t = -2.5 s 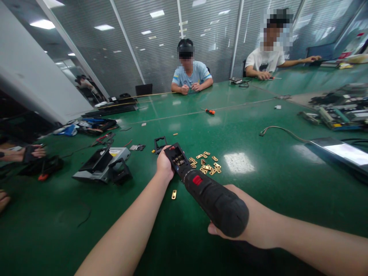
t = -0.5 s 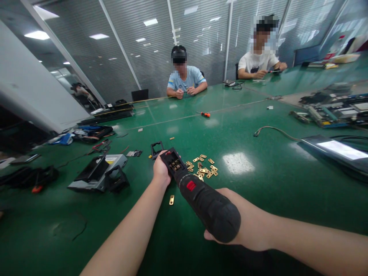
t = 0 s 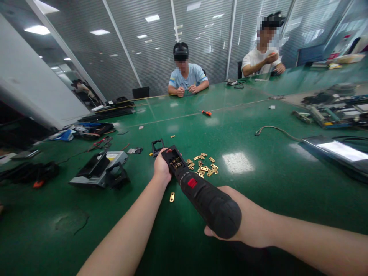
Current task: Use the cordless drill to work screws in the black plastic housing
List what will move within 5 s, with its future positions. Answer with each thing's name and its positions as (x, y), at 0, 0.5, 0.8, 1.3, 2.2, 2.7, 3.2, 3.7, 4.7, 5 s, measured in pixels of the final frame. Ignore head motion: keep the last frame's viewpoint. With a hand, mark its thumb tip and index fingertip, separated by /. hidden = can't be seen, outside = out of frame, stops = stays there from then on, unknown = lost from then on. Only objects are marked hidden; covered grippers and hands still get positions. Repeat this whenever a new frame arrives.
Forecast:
right hand: (207, 239)/(209, 219) (210, 239)/(211, 218) (211, 237)/(215, 221) (210, 237)/(211, 219) (210, 239)/(209, 222) (208, 252)/(206, 222) (212, 256)/(211, 238) (212, 255)/(207, 230) (214, 254)/(211, 232) (212, 255)/(210, 230)

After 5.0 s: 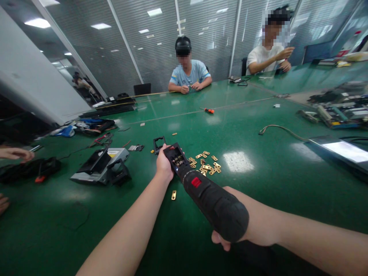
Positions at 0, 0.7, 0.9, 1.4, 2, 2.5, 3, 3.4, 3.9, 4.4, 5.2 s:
right hand: (217, 255)/(214, 229) (220, 266)/(220, 237) (218, 262)/(222, 238) (217, 262)/(221, 238) (217, 258)/(222, 239) (217, 257)/(217, 232) (213, 247)/(203, 218) (214, 240)/(213, 217) (214, 242)/(213, 220) (213, 243)/(210, 221) (214, 241)/(211, 224)

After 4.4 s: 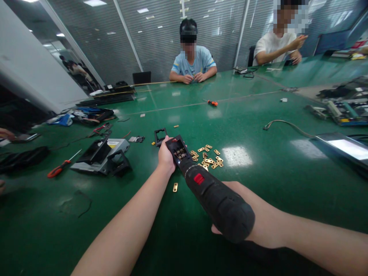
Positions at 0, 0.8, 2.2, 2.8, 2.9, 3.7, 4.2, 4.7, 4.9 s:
right hand: (215, 236)/(212, 215) (216, 235)/(213, 218) (215, 234)/(209, 208) (216, 234)/(210, 207) (216, 236)/(213, 210) (218, 236)/(210, 214) (218, 235)/(212, 210) (217, 237)/(210, 208) (217, 236)/(213, 207)

